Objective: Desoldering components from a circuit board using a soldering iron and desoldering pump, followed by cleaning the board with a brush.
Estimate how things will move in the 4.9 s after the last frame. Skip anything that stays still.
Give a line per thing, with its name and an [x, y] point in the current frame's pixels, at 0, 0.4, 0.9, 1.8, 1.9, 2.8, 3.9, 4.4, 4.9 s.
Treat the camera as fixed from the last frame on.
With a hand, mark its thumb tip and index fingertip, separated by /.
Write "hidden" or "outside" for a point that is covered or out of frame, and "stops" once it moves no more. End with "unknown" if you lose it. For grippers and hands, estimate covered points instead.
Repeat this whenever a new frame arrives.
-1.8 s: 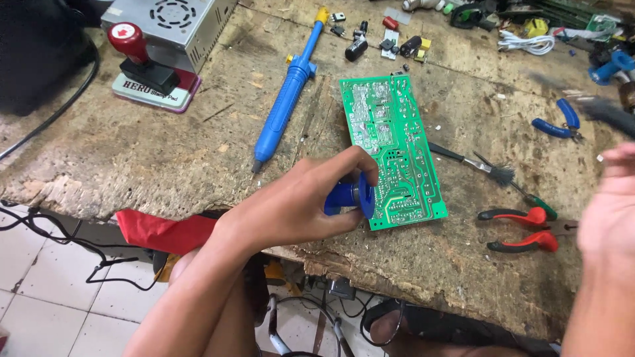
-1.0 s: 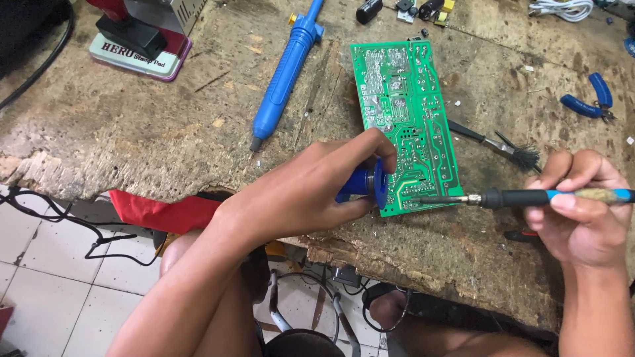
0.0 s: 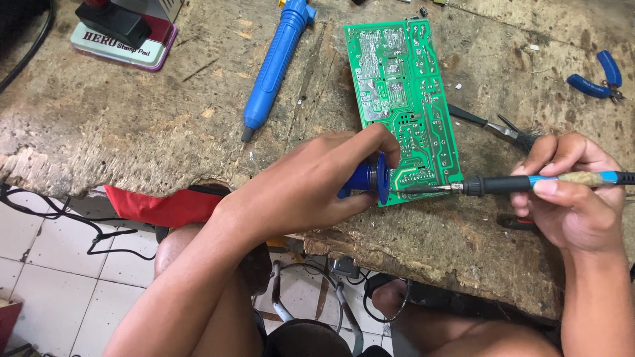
blue solder wire spool: [368, 178] [367, 176] [367, 178] [366, 177] [367, 177] [369, 179] [231, 60] [218, 67] [206, 65]
blue desoldering pump: [284, 40] [284, 40] [284, 40] [284, 40] [284, 40] [284, 40] [284, 40] [284, 40] [292, 28]
left hand: [361, 195]/[389, 165] [362, 194]/[388, 163] [357, 195]/[389, 166] [362, 197]/[390, 164] [359, 195]/[391, 165] [360, 193]/[391, 167] [235, 82]/[225, 41] [241, 86]/[208, 41] [306, 87]/[285, 52]

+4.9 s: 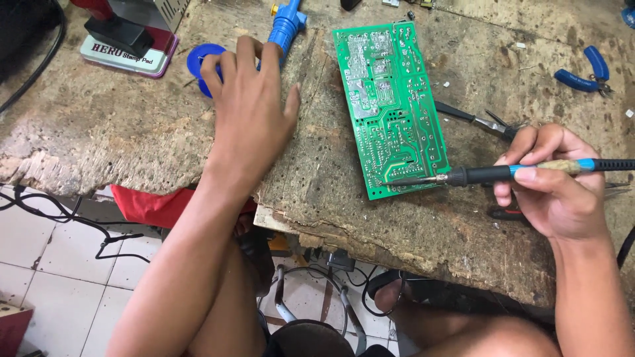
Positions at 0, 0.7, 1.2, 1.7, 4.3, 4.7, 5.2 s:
soldering iron with black and blue handle: [501, 174] [587, 135] hidden hidden hidden hidden [485, 160]
blue desoldering pump: [282, 34] outside [414, 157] [423, 240] [267, 59] [212, 44] [220, 37]
left hand: [297, 88]/[276, 56] [247, 37]/outside [370, 184]/[360, 143] [376, 228]/[378, 211] [267, 81]/[320, 73] [236, 51]/[256, 36] [180, 47]/[268, 39]
right hand: [522, 173]/[532, 167] [609, 144]/[630, 137] unknown

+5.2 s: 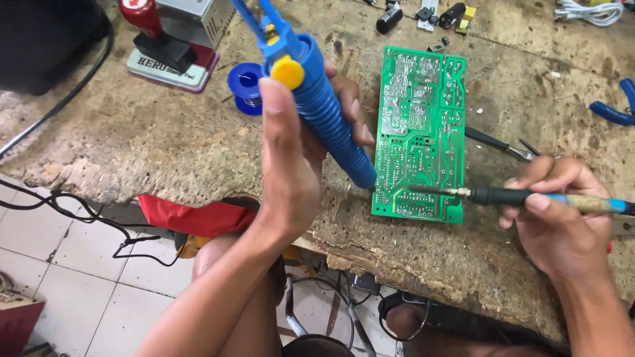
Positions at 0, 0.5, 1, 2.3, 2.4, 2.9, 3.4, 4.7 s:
soldering iron with black and blue handle: [531, 198] [511, 204] [507, 201] [500, 202] [499, 202] [499, 203] [500, 204] [542, 195]
blue desoldering pump: [312, 89] [316, 98] [310, 98] [320, 107] [319, 108] [316, 116] [325, 132] [253, 123]
left hand: [265, 93]/[335, 78] [267, 100]/[339, 86] [261, 99]/[332, 85] [271, 108]/[341, 89] [278, 110]/[338, 93] [262, 114]/[335, 106] [280, 148]/[348, 125] [168, 146]/[284, 104]
right hand: [531, 200]/[543, 194] [516, 205]/[526, 199] [514, 202]/[521, 195] [504, 205]/[515, 198] [504, 206]/[515, 199] [505, 207]/[519, 201] [503, 205]/[519, 201] [549, 194]/[560, 194]

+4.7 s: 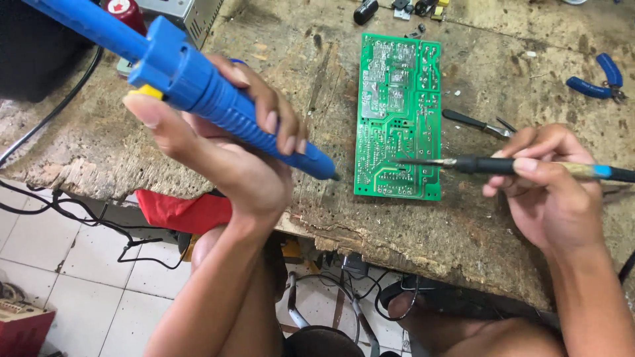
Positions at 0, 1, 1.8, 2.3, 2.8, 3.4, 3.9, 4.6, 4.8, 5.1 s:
soldering iron with black and blue handle: [513, 167] hidden hidden hidden outside [480, 195] [474, 194] stops
blue desoldering pump: [218, 101] [417, 248] [414, 261] [245, 117] [284, 114] [205, 97] [212, 97] [218, 102] [217, 101] [223, 101]
left hand: [140, 119]/[249, 86] [412, 234]/[410, 229] [409, 261]/[405, 246] [153, 124]/[281, 122] [231, 118]/[313, 123] [127, 103]/[243, 93] [133, 101]/[247, 94] [142, 107]/[252, 101] [141, 99]/[252, 101] [148, 96]/[255, 100]
right hand: [519, 166]/[528, 165] outside [607, 220]/[589, 210] unknown

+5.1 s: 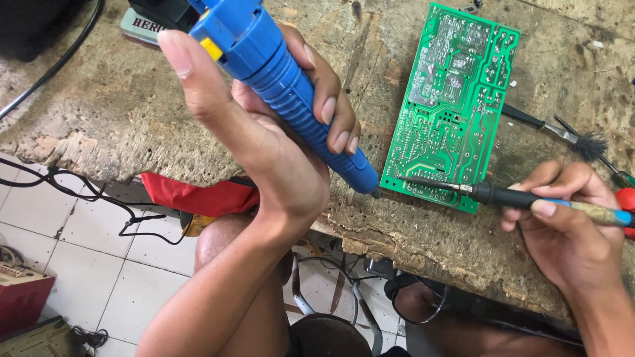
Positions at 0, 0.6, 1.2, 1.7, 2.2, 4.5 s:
blue desoldering pump: [272, 69] [284, 77] [322, 82] [327, 103] [349, 107] [443, 261]
left hand: [167, 53]/[309, 71] [185, 60]/[318, 71] [236, 78]/[346, 69] [247, 134]/[358, 89] [292, 145]/[372, 98] [434, 254]/[440, 245]
right hand: [537, 208]/[546, 200] [540, 198]/[542, 193] [534, 198]/[541, 193] [534, 198]/[540, 193] [536, 198]/[541, 192] outside

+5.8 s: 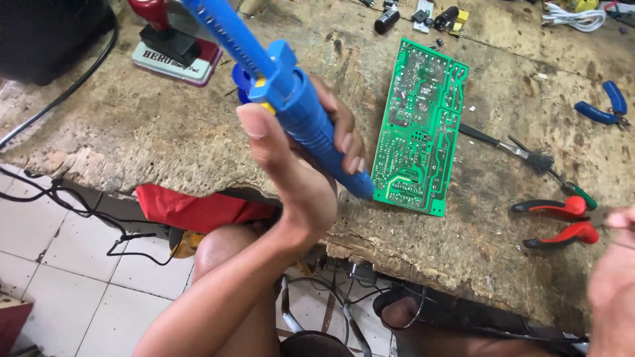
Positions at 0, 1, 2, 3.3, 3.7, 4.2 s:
soldering iron with black and blue handle: hidden [506, 223] [499, 218] [479, 222] stops
blue desoldering pump: [303, 114] [272, 103] [294, 105] [292, 104] [300, 106] [299, 114]
left hand: [246, 122]/[329, 114] [216, 102]/[303, 103] [243, 99]/[321, 105] [237, 94]/[317, 99] [256, 100]/[323, 99] [257, 116]/[326, 112]
right hand: outside/[628, 220] [518, 226]/[517, 219] [511, 222]/[509, 214] [490, 229]/[494, 221] stops

